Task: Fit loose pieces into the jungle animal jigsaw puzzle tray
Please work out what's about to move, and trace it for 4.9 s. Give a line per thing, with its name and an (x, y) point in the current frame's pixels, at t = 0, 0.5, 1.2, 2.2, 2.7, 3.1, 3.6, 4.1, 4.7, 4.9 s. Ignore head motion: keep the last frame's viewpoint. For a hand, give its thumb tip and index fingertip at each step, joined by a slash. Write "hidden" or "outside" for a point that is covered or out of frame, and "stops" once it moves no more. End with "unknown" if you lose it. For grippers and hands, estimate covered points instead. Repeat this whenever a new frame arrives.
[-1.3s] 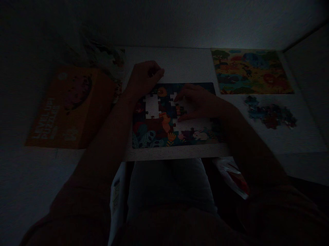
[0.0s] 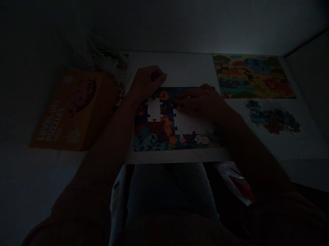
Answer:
reddish-brown puzzle piece: (274, 127) (274, 127) (285, 133) (165, 101) (163, 105) (161, 108) (160, 107) (159, 108) (157, 107) (155, 108)
left hand: (169, 75)/(162, 80) (167, 75)/(161, 80) (163, 73)/(160, 78) (161, 55)/(158, 72) (164, 55)/(158, 71) (161, 61)/(159, 70) (162, 60)/(159, 72) stops
right hand: (179, 107)/(173, 105) (188, 92)/(186, 86) (274, 131)/(282, 126) (167, 104)/(167, 93) (167, 109)/(162, 97) (163, 113)/(161, 97) (164, 112)/(159, 100) (164, 109)/(160, 102) (160, 114)/(160, 103) (158, 115)/(157, 104)

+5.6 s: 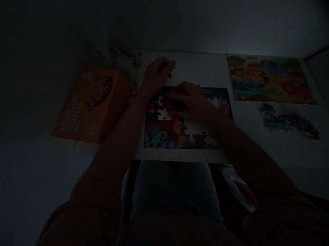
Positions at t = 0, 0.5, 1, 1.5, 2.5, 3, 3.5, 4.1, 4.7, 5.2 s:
reddish-brown puzzle piece: (169, 104) (167, 106) (172, 108) (168, 111) (173, 97) (170, 103) (168, 102) (172, 103) (171, 109) (175, 110)
right hand: (167, 116)/(165, 98) (167, 114)/(166, 99) (170, 121)/(172, 96) (169, 117)/(167, 103) (174, 94)/(176, 90) (169, 109)/(169, 96) (167, 110)/(168, 96) (171, 108)/(177, 95) (171, 105)/(170, 97) (171, 119)/(171, 105)

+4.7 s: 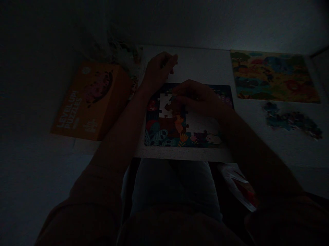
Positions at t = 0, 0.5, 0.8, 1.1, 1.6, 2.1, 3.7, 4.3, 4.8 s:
reddish-brown puzzle piece: (173, 106) (177, 108) (176, 109) (170, 109) (166, 112) stops
dark blue and brown puzzle piece: hidden hidden hidden hidden hidden hidden (312, 127) (203, 89) (168, 100)
right hand: (172, 103)/(171, 94) (172, 117)/(172, 102) (174, 120)/(175, 105) (168, 119)/(168, 105) (168, 115)/(162, 110) (169, 115)/(162, 112) (295, 128)/(309, 127) (195, 103)/(196, 86) (167, 106)/(163, 96)

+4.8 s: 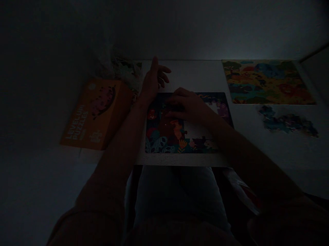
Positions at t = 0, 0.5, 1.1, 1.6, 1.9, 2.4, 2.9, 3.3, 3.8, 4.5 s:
teal puzzle piece: (270, 124) (270, 124) (270, 124) (270, 124) (270, 124) (270, 124) (270, 124) (270, 124) (269, 122) (236, 87)
left hand: (153, 47)/(169, 73) (152, 52)/(170, 72) (154, 48)/(170, 73) (151, 47)/(171, 74) (153, 47)/(171, 74) (159, 45)/(171, 74) (167, 48)/(170, 75) (168, 67)/(169, 77) (167, 64)/(168, 75) (171, 54)/(168, 76)
right hand: (166, 114)/(162, 105) (168, 118)/(163, 110) (168, 120)/(161, 109) (167, 122)/(161, 108) (167, 123)/(162, 109) (167, 122)/(162, 110) (316, 60)/(297, 60) (301, 131)/(302, 127) (265, 125)/(266, 117) (245, 90)/(248, 78)

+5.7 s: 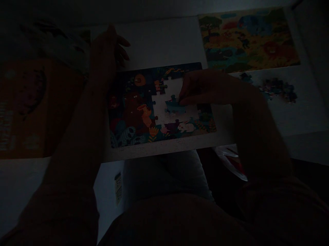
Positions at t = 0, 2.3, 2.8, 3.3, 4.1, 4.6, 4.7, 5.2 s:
teal puzzle piece: (175, 106) (188, 111) stops
navy blue puzzle piece: hidden hidden (294, 88) (301, 86) (175, 89) (170, 100) stops
right hand: (179, 106)/(183, 98) (287, 81)/(296, 82) (264, 96)/(282, 83) (277, 92)/(297, 81) (174, 101)/(165, 76) (173, 108)/(164, 95) (173, 108)/(164, 96) (175, 108)/(162, 97)

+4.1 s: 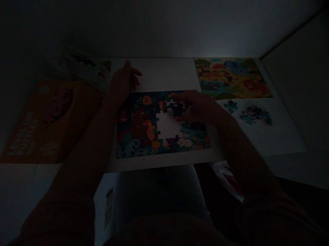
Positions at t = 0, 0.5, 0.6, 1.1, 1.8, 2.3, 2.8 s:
navy blue puzzle piece: (176, 109) (172, 118) (172, 118) (171, 118) (169, 121) (169, 121) (165, 117)
right hand: (176, 119)/(169, 99) (174, 124)/(167, 113) (174, 125)/(167, 114) (176, 125)/(166, 115) (166, 132)/(167, 116) (171, 131)/(168, 114) (167, 127)/(163, 112)

